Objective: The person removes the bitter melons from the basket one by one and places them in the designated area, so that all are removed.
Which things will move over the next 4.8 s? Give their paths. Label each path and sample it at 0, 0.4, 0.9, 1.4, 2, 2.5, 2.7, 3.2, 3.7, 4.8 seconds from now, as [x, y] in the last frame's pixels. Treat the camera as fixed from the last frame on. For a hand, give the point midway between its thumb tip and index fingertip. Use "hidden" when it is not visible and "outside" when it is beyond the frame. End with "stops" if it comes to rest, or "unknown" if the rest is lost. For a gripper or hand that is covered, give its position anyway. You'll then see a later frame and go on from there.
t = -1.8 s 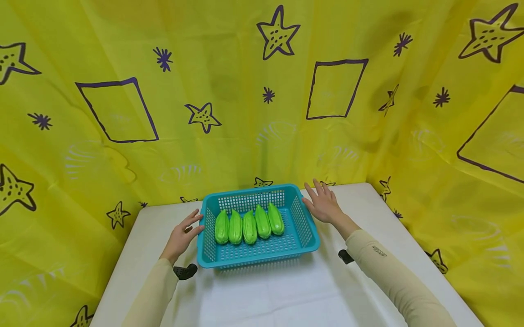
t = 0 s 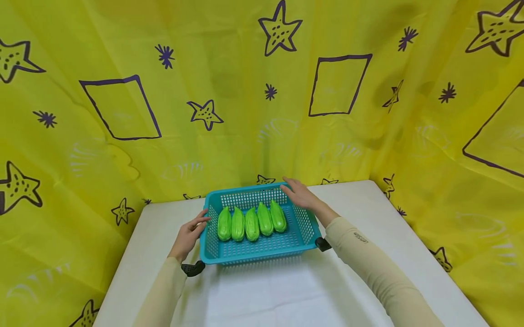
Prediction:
right hand: [287, 183] [284, 184] [281, 194] [280, 199] [279, 203] [280, 206] [279, 206] [277, 210] stops

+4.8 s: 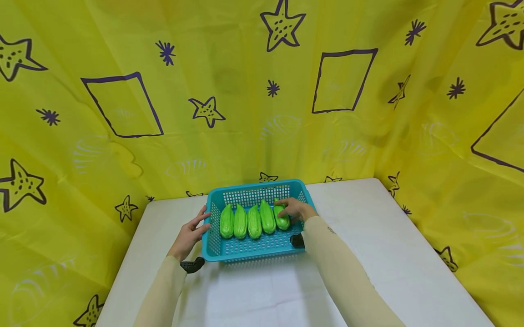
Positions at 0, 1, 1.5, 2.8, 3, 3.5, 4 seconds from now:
green bitter melon: [282, 215] [281, 208] [282, 202] [306, 190] [312, 190] [327, 191] [332, 197]
right hand: [280, 211] [279, 203] [280, 198] [306, 184] [311, 184] [328, 185] [332, 193]

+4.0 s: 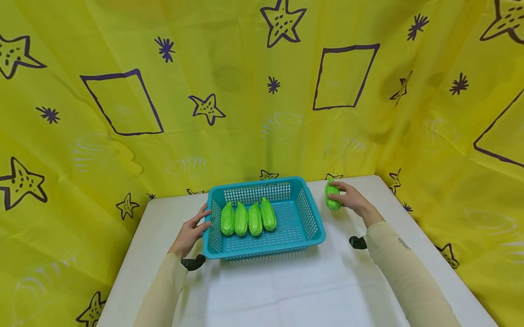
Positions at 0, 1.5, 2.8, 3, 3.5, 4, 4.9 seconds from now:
green bitter melon: [332, 194] [329, 206] stops
right hand: [332, 191] [329, 203] [330, 199] [332, 193] [329, 182] [316, 179] [290, 180]

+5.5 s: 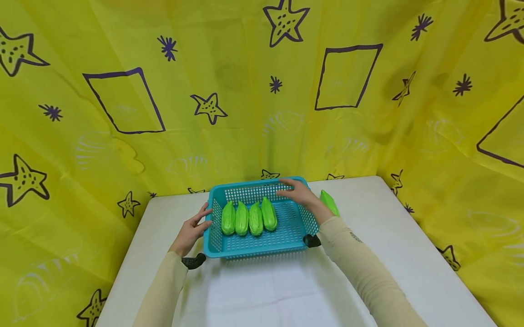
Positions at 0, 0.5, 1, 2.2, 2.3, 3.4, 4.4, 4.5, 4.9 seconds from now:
green bitter melon: [269, 214] [269, 214] [269, 214] [269, 215] [269, 215] [273, 213] [274, 210] [275, 208] [276, 199]
right hand: [282, 187] [278, 192] [274, 197] [267, 210] [267, 210] [271, 210] [272, 203] [273, 202] [274, 193]

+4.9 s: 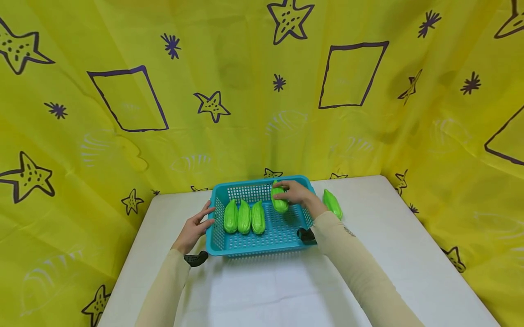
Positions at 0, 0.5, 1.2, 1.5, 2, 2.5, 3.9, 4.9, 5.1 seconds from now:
green bitter melon: [279, 198] [287, 187] [313, 186] [321, 187] [338, 187] [351, 193] [348, 205] stops
right hand: [277, 192] [287, 180] [315, 178] [324, 179] [340, 180] [351, 186] [347, 199] stops

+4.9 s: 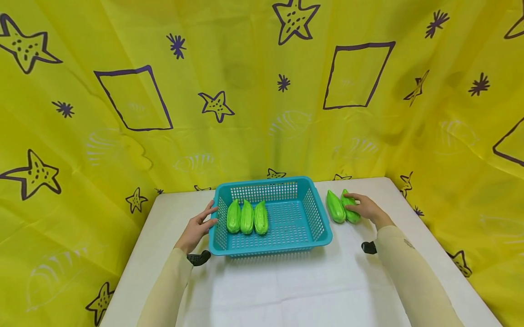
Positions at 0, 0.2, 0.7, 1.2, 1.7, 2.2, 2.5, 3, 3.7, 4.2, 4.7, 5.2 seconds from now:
right hand: [349, 201] [349, 201] [349, 200] [353, 191] [349, 179] [336, 175] [328, 175] [317, 178] [300, 181] [287, 185] [282, 190] [275, 193]

